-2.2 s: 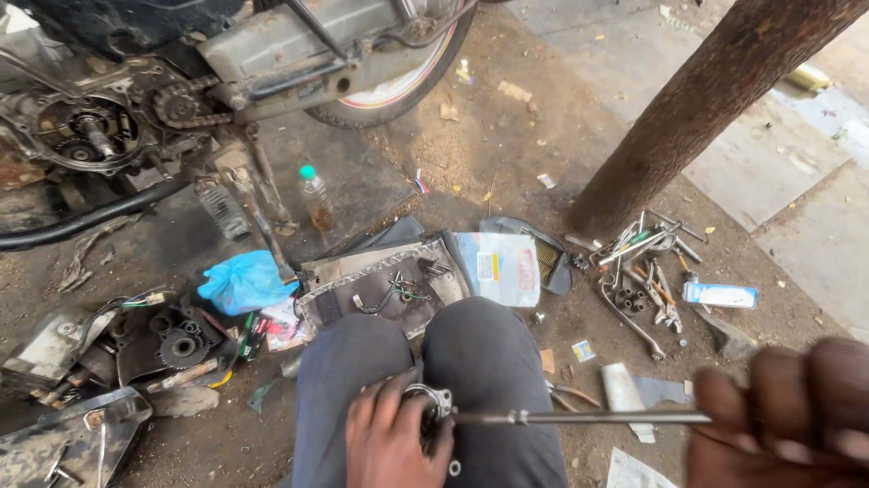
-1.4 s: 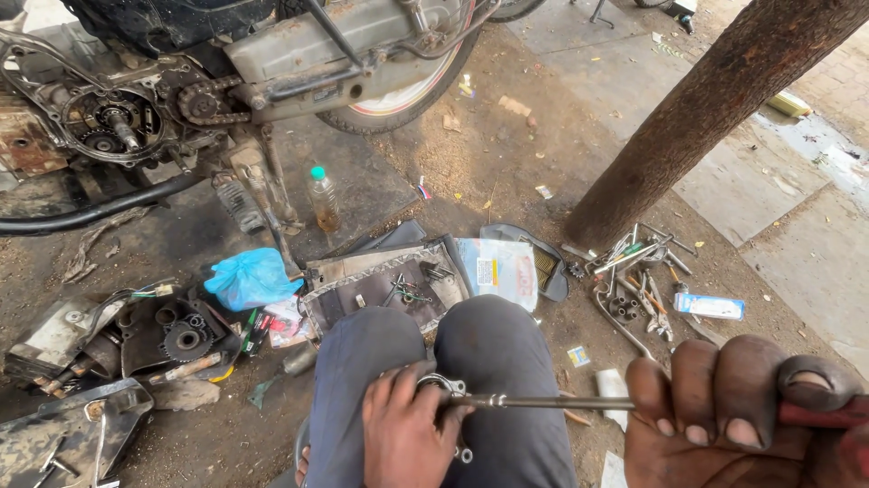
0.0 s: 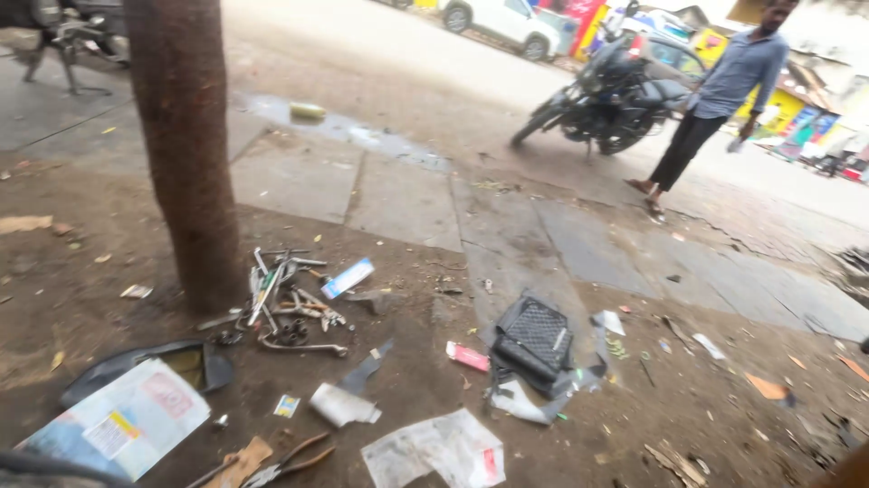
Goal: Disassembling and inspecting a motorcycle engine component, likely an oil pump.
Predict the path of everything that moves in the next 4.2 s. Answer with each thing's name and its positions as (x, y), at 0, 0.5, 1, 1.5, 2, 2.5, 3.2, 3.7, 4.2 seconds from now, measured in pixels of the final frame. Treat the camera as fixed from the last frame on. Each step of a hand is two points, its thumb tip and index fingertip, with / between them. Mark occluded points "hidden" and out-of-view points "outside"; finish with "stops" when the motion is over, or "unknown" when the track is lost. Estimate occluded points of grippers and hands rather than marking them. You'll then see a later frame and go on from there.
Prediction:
red T-handle socket wrench: hidden outside outside outside outside outside outside outside (151, 316)

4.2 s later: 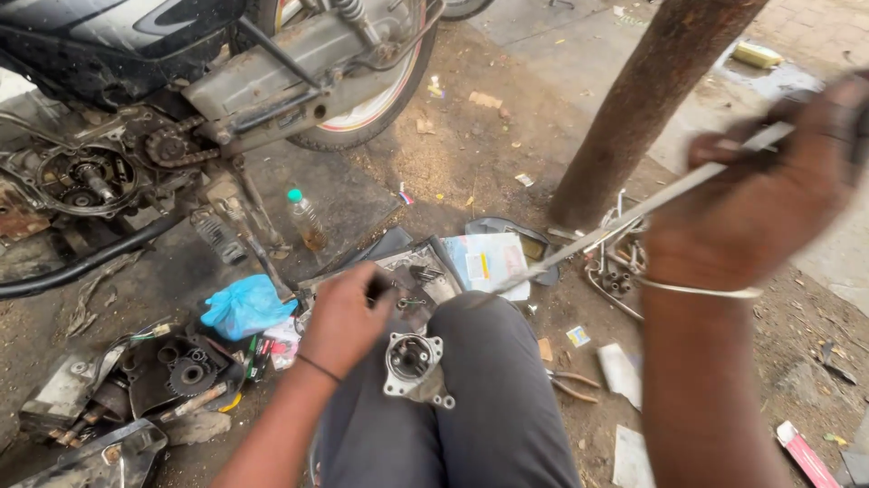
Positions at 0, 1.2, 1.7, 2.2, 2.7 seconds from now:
red T-handle socket wrench: (693, 180) hidden (612, 377) (542, 366) (444, 351)
round silver metal housing: (411, 363) hidden (404, 393) (352, 337) (417, 349)
dark round inner plate: (409, 357) hidden hidden (351, 328) hidden
left hand: (396, 294)/(384, 286) (345, 345)/(346, 341) (382, 382)/(380, 359) (371, 365)/(340, 292) (408, 368)/(432, 290)

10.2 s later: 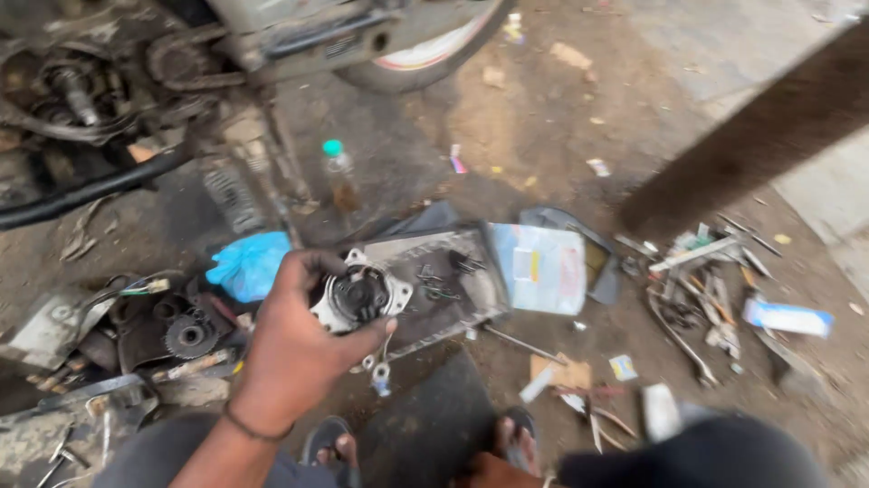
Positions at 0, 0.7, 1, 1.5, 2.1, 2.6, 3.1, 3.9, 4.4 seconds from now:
round silver metal housing: (360, 300) (317, 273) (392, 297) (444, 321) (443, 333) (442, 332) (444, 333) (427, 326) (419, 310)
dark round inner plate: (360, 294) (317, 270) (391, 295) (448, 319) (448, 329) (449, 330) (450, 329) (534, 290) (466, 341)
left hand: (389, 325)/(341, 271) (347, 293)/(301, 251) (404, 328)/(386, 265) (446, 354)/(453, 280) (441, 365)/(443, 293) (441, 369)/(453, 295) (444, 369)/(449, 292) (443, 366)/(425, 285) (436, 340)/(426, 291)
right hand: (467, 423)/(473, 431) (461, 335)/(456, 326) (467, 267)/(454, 258) (445, 328)/(456, 292) (462, 325)/(468, 316) (465, 325)/(470, 316) (466, 327)/(473, 315) (535, 287)/(535, 283) (453, 342)/(453, 341)

